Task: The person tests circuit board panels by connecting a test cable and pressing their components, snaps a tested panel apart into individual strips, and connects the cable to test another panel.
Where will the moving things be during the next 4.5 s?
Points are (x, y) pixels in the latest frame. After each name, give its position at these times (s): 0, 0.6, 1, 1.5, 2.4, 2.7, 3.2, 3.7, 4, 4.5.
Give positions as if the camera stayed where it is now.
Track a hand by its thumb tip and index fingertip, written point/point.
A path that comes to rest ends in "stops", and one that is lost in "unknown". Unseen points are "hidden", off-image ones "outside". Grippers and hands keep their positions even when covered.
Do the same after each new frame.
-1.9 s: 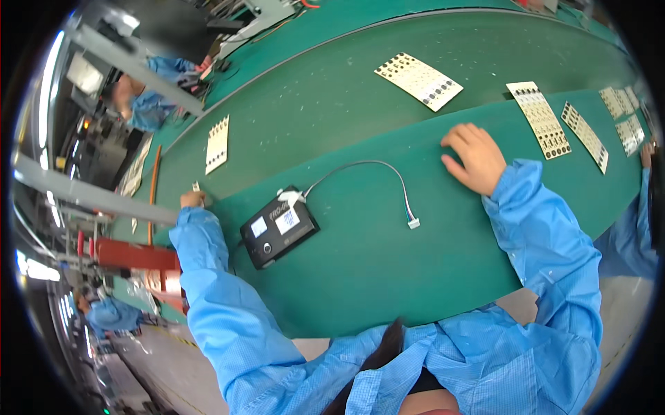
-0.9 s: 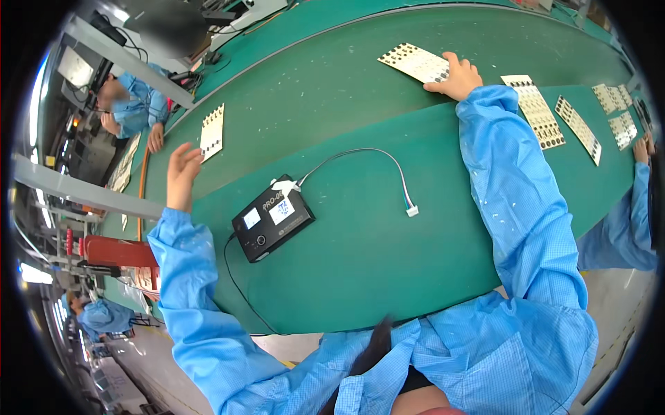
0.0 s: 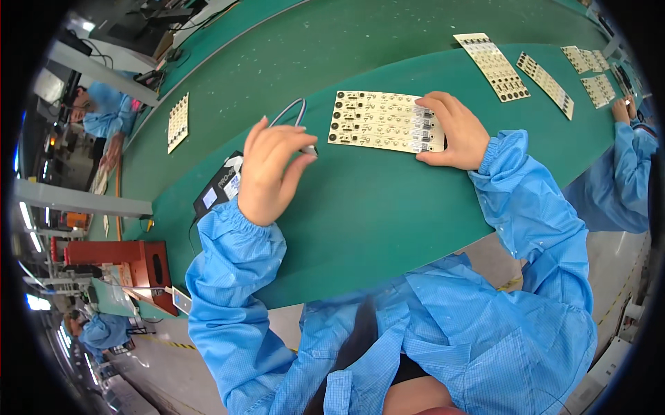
cream circuit board panel: (388, 121) (331, 183) (331, 184) (325, 183) (326, 190) stops
ribbon test cable with white connector: (299, 101) (298, 115) (299, 112) (297, 95) (298, 96) (299, 96) (312, 93) (307, 96) (308, 95) (300, 98)
left hand: (307, 158)/(312, 140) (319, 166)/(319, 134) (327, 167)/(311, 125) (317, 236)/(323, 190) unknown
right hand: (426, 152)/(423, 98) (365, 177)/(368, 163) (338, 143)/(340, 146) (334, 120)/(332, 118) (333, 139)/(334, 133) (334, 141)/(336, 133) (344, 144)/(345, 136) (342, 147)/(341, 140) (343, 145)/(342, 138) (340, 145)/(336, 140)

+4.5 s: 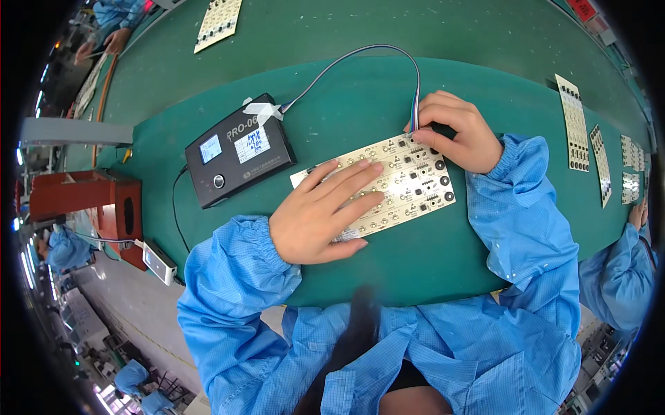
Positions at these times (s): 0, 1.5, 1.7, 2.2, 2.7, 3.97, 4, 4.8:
ribbon test cable with white connector: (369, 47) (368, 44) (375, 42) (368, 42) (372, 41) (380, 46) (381, 45) (386, 45)
right hand: (419, 137)/(415, 129) (414, 123)/(416, 122) (418, 124)/(420, 120) (411, 123)/(415, 119) (415, 127)/(420, 123) (428, 140)/(432, 135) stops

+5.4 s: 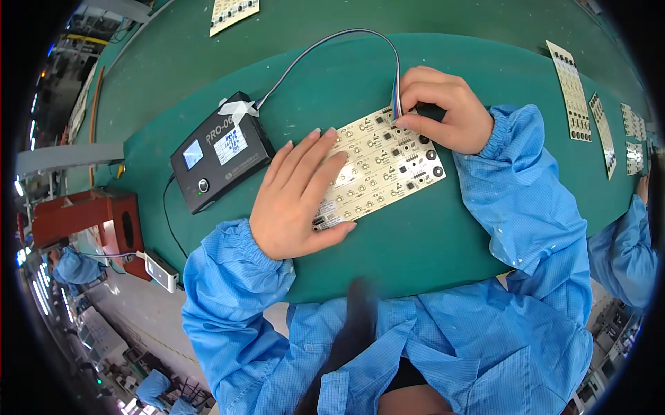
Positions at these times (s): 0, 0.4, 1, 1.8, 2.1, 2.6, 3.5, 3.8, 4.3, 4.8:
right hand: (402, 123)/(407, 115) (400, 123)/(404, 114) (403, 126)/(408, 115) (412, 136)/(418, 129) (412, 136)/(418, 129) (409, 135)/(417, 129) (399, 129)/(406, 120) (404, 132)/(410, 123) (411, 142)/(418, 134) (411, 145)/(418, 139)

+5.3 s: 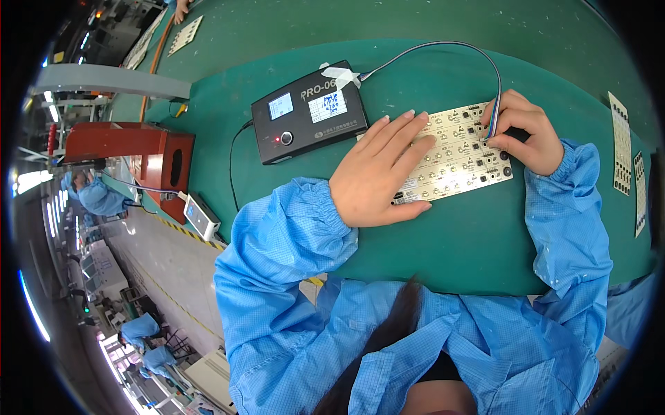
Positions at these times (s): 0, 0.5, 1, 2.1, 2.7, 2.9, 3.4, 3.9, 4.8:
right hand: (492, 146)/(496, 140) (498, 145)/(502, 140) (490, 150)/(503, 147) (499, 167)/(510, 159) (497, 165)/(508, 159) (497, 166)/(508, 159) (501, 159)/(511, 154) (490, 149)/(497, 145) (499, 166)/(509, 159)

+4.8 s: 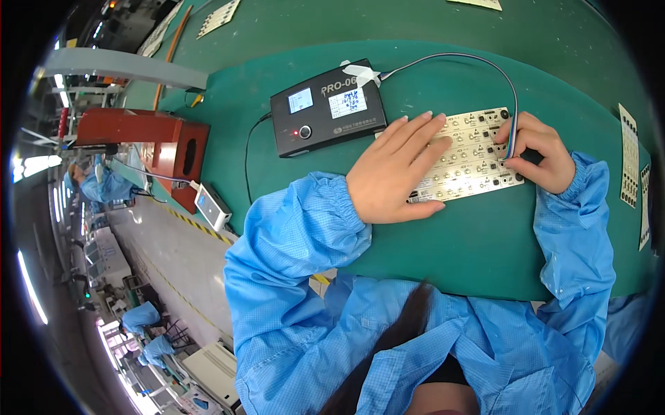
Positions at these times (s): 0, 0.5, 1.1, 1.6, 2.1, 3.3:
left hand: (433, 203)/(448, 141) (434, 203)/(447, 140) (434, 203)/(447, 140) (428, 191)/(440, 131) unknown
right hand: (510, 168)/(520, 161) (508, 166)/(519, 162) (509, 167)/(520, 160) (506, 167)/(516, 160) (502, 167)/(511, 162) (509, 182)/(521, 176)

